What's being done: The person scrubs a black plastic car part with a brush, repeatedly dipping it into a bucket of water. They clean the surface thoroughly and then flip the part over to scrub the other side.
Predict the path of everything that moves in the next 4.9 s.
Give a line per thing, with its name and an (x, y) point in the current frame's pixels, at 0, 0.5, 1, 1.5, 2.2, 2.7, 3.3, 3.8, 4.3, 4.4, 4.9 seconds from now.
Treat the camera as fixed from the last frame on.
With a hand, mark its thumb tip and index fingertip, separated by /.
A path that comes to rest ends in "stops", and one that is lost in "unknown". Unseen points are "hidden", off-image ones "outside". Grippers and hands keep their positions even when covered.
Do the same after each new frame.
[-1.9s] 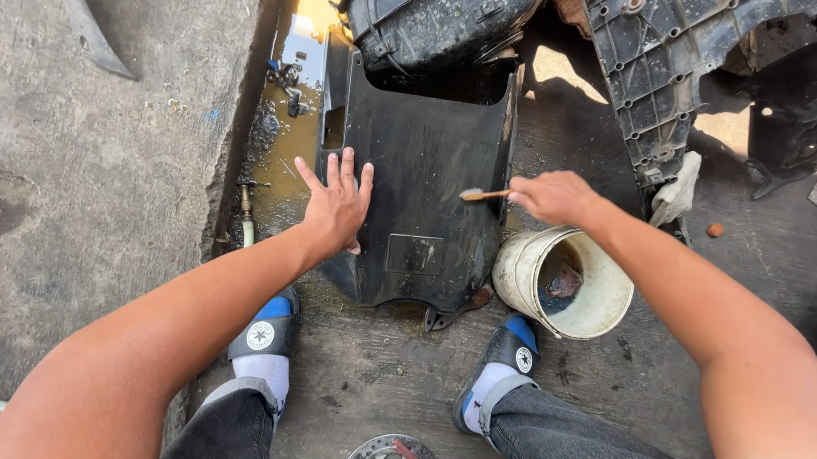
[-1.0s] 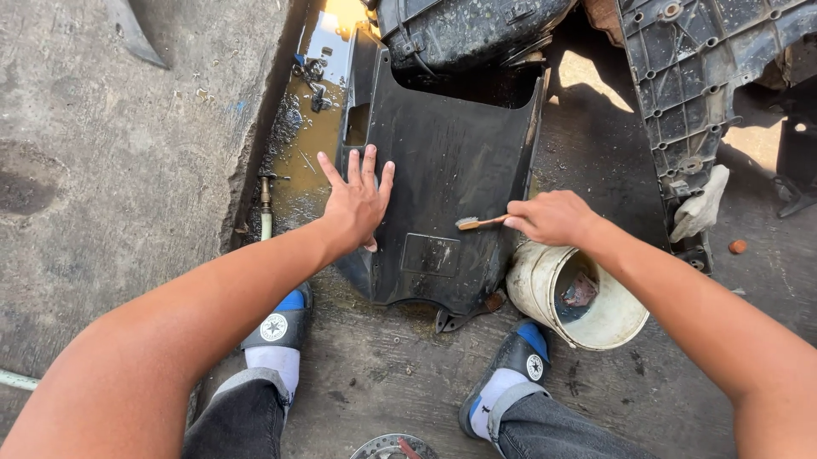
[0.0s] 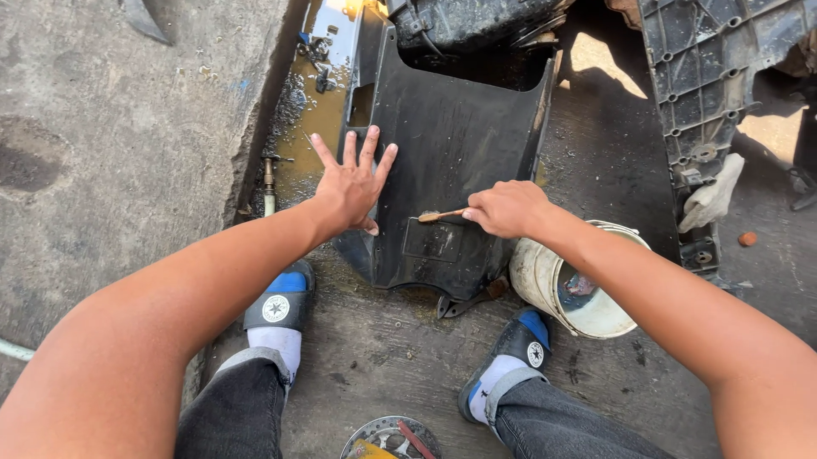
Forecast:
orange toothbrush: (448, 214) (490, 229) (491, 224) (482, 255) (495, 223) (486, 252) (506, 226) (520, 227) (507, 221) (501, 240) (509, 237)
right hand: (470, 211)/(482, 216) (513, 225)/(522, 229) (510, 213)/(521, 222) (500, 248)/(516, 248) (514, 213)/(537, 215) (502, 244)/(526, 243) (524, 213)/(550, 225) (540, 217)/(555, 217) (526, 207)/(549, 207) (514, 228)/(537, 226) (525, 226)/(542, 222)

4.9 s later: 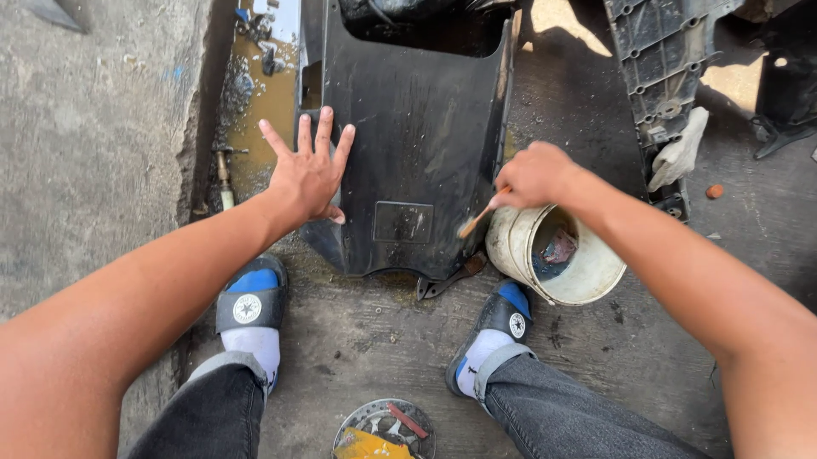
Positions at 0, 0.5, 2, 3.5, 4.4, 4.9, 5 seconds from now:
orange toothbrush: (480, 217) (468, 236) (450, 230) (450, 242) (424, 232) (424, 241) (438, 248)
left hand: (337, 217)/(348, 128) (338, 218)/(346, 127) (339, 216)/(347, 123) (343, 215)/(353, 126) (345, 212)/(351, 120) (342, 205)/(354, 119) (342, 200)/(355, 119)
right hand: (495, 205)/(512, 198) (480, 225)/(496, 219) (464, 217)/(482, 211) (462, 234)/(482, 223) (433, 221)/(463, 216) (449, 236)/(458, 240) (460, 249)/(467, 247)

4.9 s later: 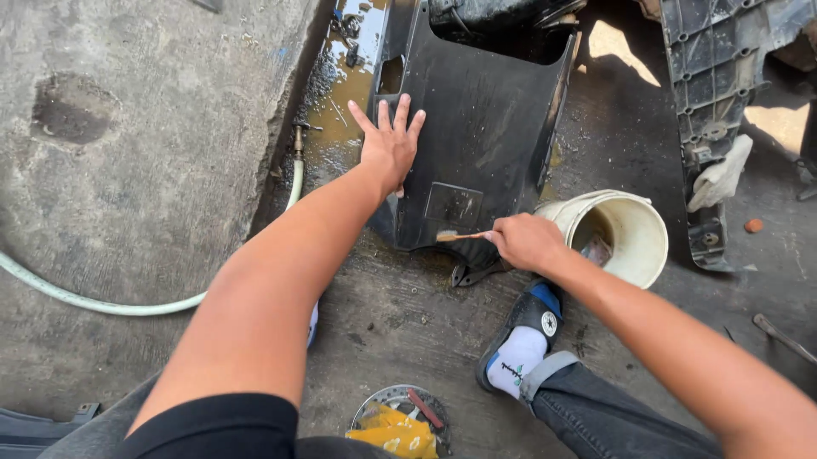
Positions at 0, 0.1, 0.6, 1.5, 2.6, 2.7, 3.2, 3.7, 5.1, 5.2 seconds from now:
orange toothbrush: (467, 236) (479, 245) (458, 236) (458, 254) (430, 221) (419, 245) (431, 270) (461, 243) (479, 213) (481, 208)
left hand: (396, 191)/(419, 114) (396, 187)/(421, 113) (402, 195)/(427, 114) (399, 192)/(425, 113) (397, 192)/(423, 116) (398, 193)/(422, 115) (399, 193)/(422, 115) (399, 191)/(421, 114) (404, 169)/(424, 116) (405, 168)/(425, 115)
right hand: (492, 233)/(500, 240) (502, 247)/(508, 248) (479, 243)/(490, 251) (479, 260)/(486, 273) (449, 233)/(460, 244) (439, 250)/(452, 259) (452, 274)/(466, 280) (472, 261)/(477, 276) (487, 236)/(486, 240) (490, 230)/(488, 235)

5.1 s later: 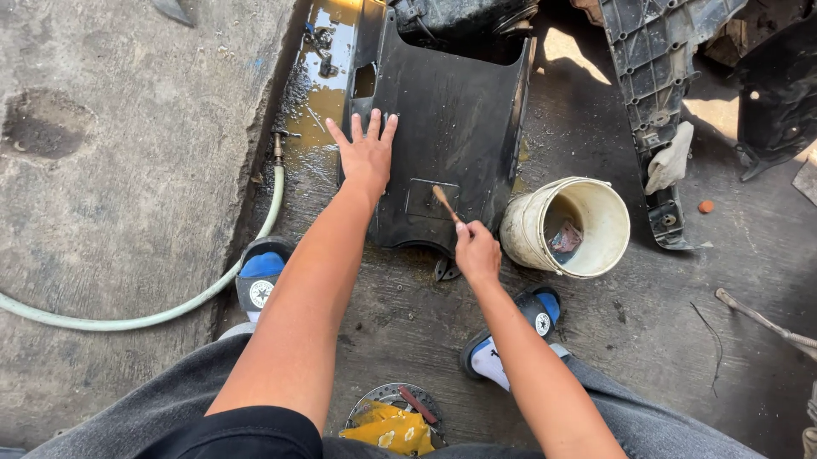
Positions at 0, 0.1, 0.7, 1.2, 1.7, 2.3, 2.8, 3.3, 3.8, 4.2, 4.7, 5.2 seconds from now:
orange toothbrush: (449, 209) (450, 204) (434, 216) (415, 222) (440, 209) (582, 226) (546, 245) (491, 192) (431, 213) (437, 214) (429, 224) (407, 233)
right hand: (459, 229)/(459, 234) (461, 223)/(460, 229) (445, 236)/(441, 243) (430, 240)/(428, 249) (449, 228)/(445, 237) (607, 238)/(601, 241) (556, 255)/(557, 255) (499, 224)/(499, 209) (433, 235)/(423, 236) (433, 238)/(424, 239) (429, 248)/(420, 250) (413, 257)/(403, 260)

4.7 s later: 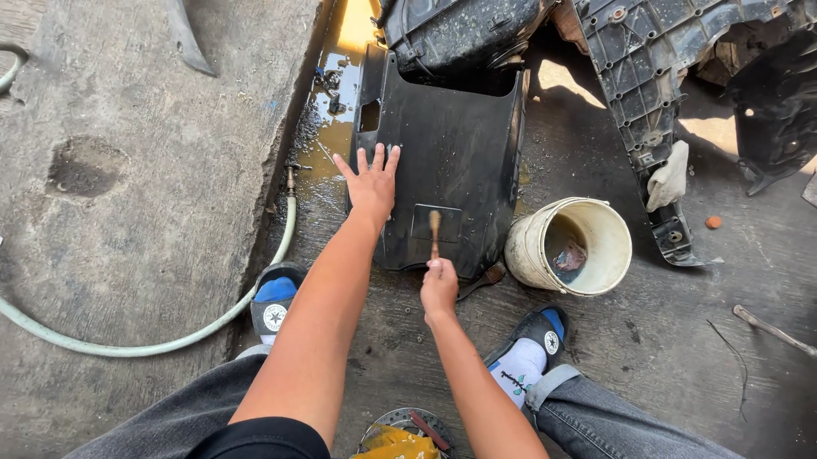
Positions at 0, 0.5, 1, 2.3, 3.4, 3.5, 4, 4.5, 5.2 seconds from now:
orange toothbrush: (435, 240) (414, 249) (435, 249) (451, 236) (505, 223) (503, 228) (502, 233) (494, 250) (476, 270)
left hand: (384, 194)/(393, 151) (381, 192)/(393, 149) (384, 193)/(392, 149) (383, 193)/(395, 148) (382, 202)/(393, 148) (381, 199)/(393, 147) (381, 206)/(391, 150) (384, 196)/(388, 165) (425, 287)/(427, 286)
right hand: (436, 263)/(427, 265) (420, 272)/(411, 276) (435, 274)/(426, 274) (457, 263)/(445, 266) (515, 245)/(508, 240) (515, 248)/(508, 244) (515, 256)/(508, 251) (511, 269)/(503, 266) (495, 289)/(488, 287)

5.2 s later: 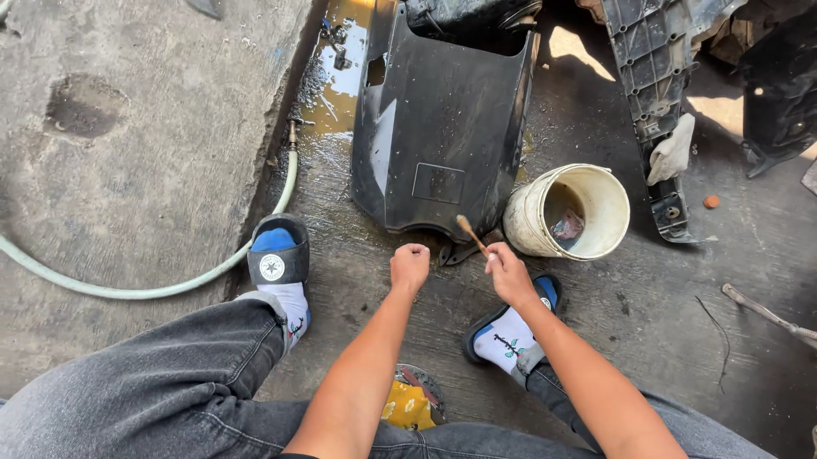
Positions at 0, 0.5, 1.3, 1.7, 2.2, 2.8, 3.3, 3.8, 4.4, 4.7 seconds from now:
orange toothbrush: (475, 238) (473, 220) (542, 178) (548, 239) (603, 224) (463, 202) (434, 202) (467, 221) (472, 196) (472, 201)
left hand: (423, 253)/(425, 253) (441, 194)/(451, 199) (446, 194)/(447, 189) (447, 187)/(449, 177) (442, 181)/(440, 172) (423, 179)/(420, 158) (413, 198)/(421, 169) (420, 221)/(427, 170) (415, 208)/(430, 172) (412, 204)/(433, 173)
right hand: (492, 258)/(486, 255) (494, 235)/(487, 234) (566, 202)/(556, 195) (556, 250)/(551, 242) (637, 232)/(627, 232) (460, 231)/(460, 222) (437, 231)/(438, 221) (462, 249)/(464, 238) (470, 224)/(471, 215) (471, 228)/(472, 221)

